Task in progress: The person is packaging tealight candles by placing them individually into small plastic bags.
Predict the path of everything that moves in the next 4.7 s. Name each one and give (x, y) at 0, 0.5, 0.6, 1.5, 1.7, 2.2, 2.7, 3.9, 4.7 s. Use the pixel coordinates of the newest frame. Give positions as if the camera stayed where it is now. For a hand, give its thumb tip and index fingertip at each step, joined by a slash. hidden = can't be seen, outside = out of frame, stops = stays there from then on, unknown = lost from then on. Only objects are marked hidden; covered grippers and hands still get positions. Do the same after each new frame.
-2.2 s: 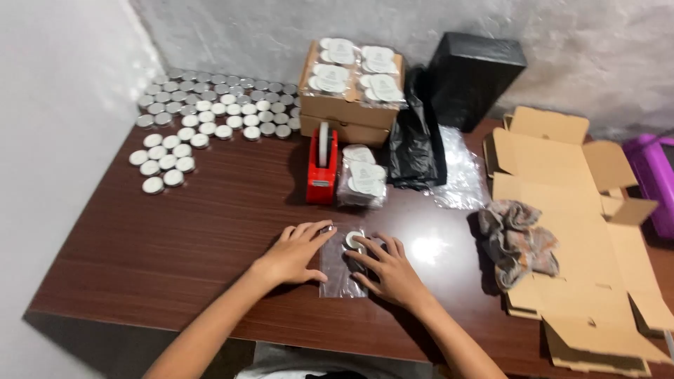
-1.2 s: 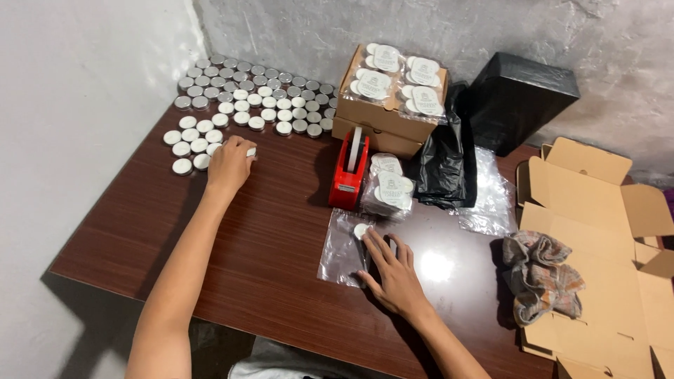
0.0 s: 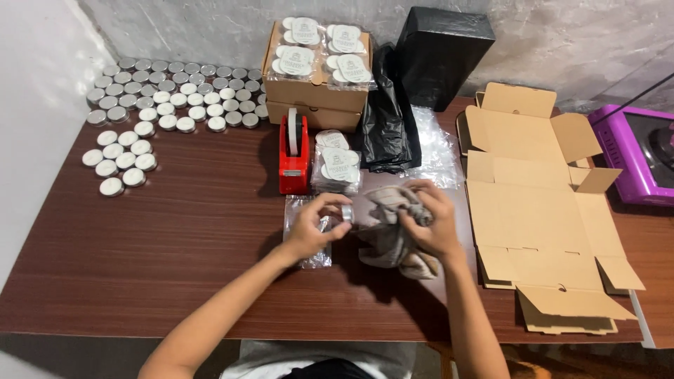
grey and orange checked cloth: (393, 230) (364, 249) (364, 249) (350, 255) stops
right hand: (395, 209)/(406, 209) (361, 217)/(371, 220) (362, 214)/(369, 208) (352, 221)/(347, 216) (354, 215)/(348, 209) (354, 217)/(346, 211) (353, 222)/(348, 214) (351, 226)/(351, 212) (348, 228)/(348, 214)

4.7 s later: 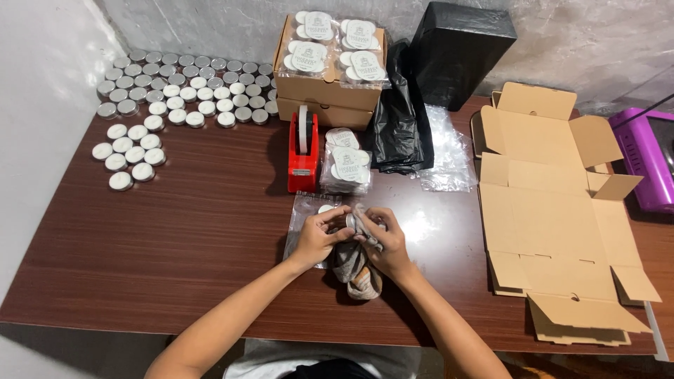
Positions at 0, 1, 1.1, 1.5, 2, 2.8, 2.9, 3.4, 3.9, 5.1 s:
right hand: (356, 230)/(357, 216) (357, 230)/(362, 215) (360, 230)/(361, 220) (363, 224)/(362, 221) (370, 219)/(365, 214) (367, 217)/(361, 213) (366, 221)/(360, 216) (366, 220)/(363, 219) (362, 225)/(359, 225) (361, 215)/(361, 208)

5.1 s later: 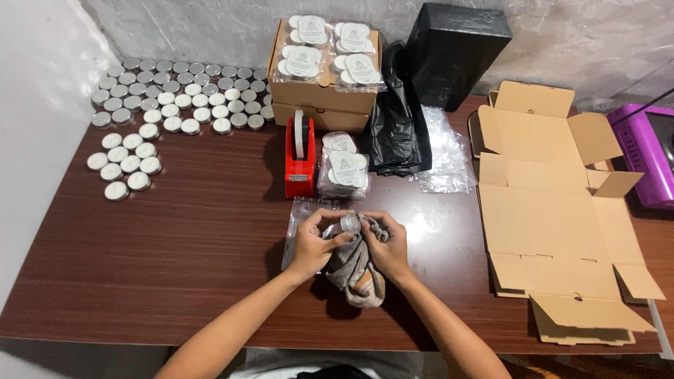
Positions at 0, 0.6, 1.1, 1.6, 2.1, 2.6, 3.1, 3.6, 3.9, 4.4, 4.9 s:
white tealight candle: (350, 223) (346, 222) (352, 225) (356, 233) (358, 236) (355, 233) (358, 237) (356, 234) (355, 236) (346, 225) (352, 227)
left hand: (355, 235)/(346, 211) (356, 233)/(343, 213) (356, 238)/(351, 218) (357, 245)/(354, 224) (360, 248)/(357, 225) (357, 246)/(354, 224) (360, 250)/(357, 222) (358, 249)/(349, 211) (362, 247)/(359, 230) (351, 233)/(350, 217) (355, 241)/(350, 214)
right hand: (361, 221)/(360, 214) (354, 231)/(359, 235) (359, 231)/(358, 230) (364, 223)/(357, 220) (362, 226)/(360, 227) (360, 227)/(358, 228) (361, 225)/(359, 225) (362, 226)/(353, 218) (367, 234)/(359, 205) (358, 237)/(360, 223) (354, 236)/(351, 232)

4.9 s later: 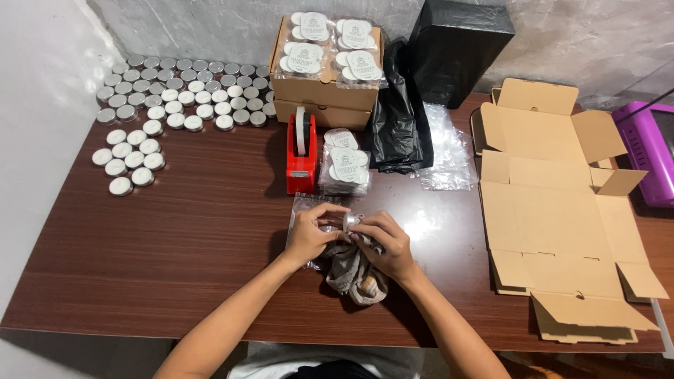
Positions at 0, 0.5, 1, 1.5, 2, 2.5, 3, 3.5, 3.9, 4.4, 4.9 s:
grey and orange checked cloth: (356, 271) (355, 268) (355, 268) (396, 244) (416, 234) stops
small clear plastic bag: (303, 226) (303, 226) (303, 226) (303, 226) (303, 226) (303, 226) (326, 246) (322, 254) (324, 252) (329, 245) (328, 266)
white tealight candle: (326, 213) (326, 213) (326, 213) (326, 213) (326, 213) (326, 213) (345, 226) (340, 230) (342, 228) (342, 228) hidden
white tealight candle: (351, 221) (352, 222) (351, 224) (336, 226) (327, 239) (330, 254) (348, 265) (330, 284) (330, 268) (326, 240) (315, 239)
left hand: (354, 236)/(349, 209) (354, 236)/(349, 211) (354, 237)/(351, 212) (342, 240)/(342, 212) (323, 276)/(318, 235) (309, 277)/(308, 263) (313, 261)/(312, 257) (319, 270)/(315, 266) (320, 268)/(316, 265) (320, 269)/(317, 268) (318, 302)/(317, 290)
right hand: (352, 230)/(349, 226) (360, 224)/(354, 222) (358, 225)/(353, 223) (412, 204)/(411, 194) (332, 251)/(330, 247) (332, 259)/(331, 248) (349, 269)/(346, 258) (335, 289)/(334, 280) (332, 276)/(328, 268) (329, 277)/(330, 254) (332, 283)/(325, 254)

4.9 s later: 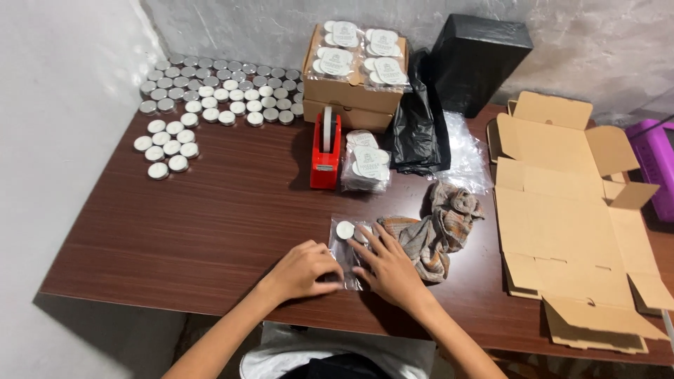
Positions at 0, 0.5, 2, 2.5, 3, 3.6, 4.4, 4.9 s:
grey and orange checked cloth: (438, 228) (438, 228) (435, 209) stops
white tealight candle: (255, 118) (255, 118) (376, 212) (374, 210) stops
left hand: (339, 287)/(338, 276) (256, 141)/(254, 124) (385, 224)/(379, 199) (379, 218)/(372, 200) stops
right hand: (353, 270)/(348, 242) (341, 262)/(338, 224) (384, 201)/(393, 192) (380, 206)/(378, 199) (385, 204)/(378, 196) (380, 209)/(375, 203) (379, 213)/(374, 208) (382, 208)/(376, 201)

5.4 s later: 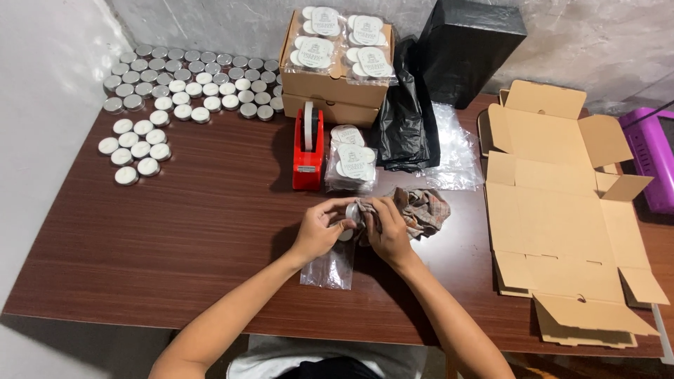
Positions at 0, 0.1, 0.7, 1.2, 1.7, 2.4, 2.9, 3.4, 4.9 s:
grey and orange checked cloth: (416, 213) (415, 213) (404, 219) (413, 215) (413, 216) (414, 213) (412, 213) (405, 218) (414, 214)
right hand: (366, 210)/(361, 200) (365, 210)/(363, 200) (360, 220)/(355, 216) (366, 214)/(365, 211) (369, 209)/(363, 205) (365, 210)/(357, 201) (364, 208)/(360, 197) (357, 217)/(351, 217) (363, 214)/(358, 203)

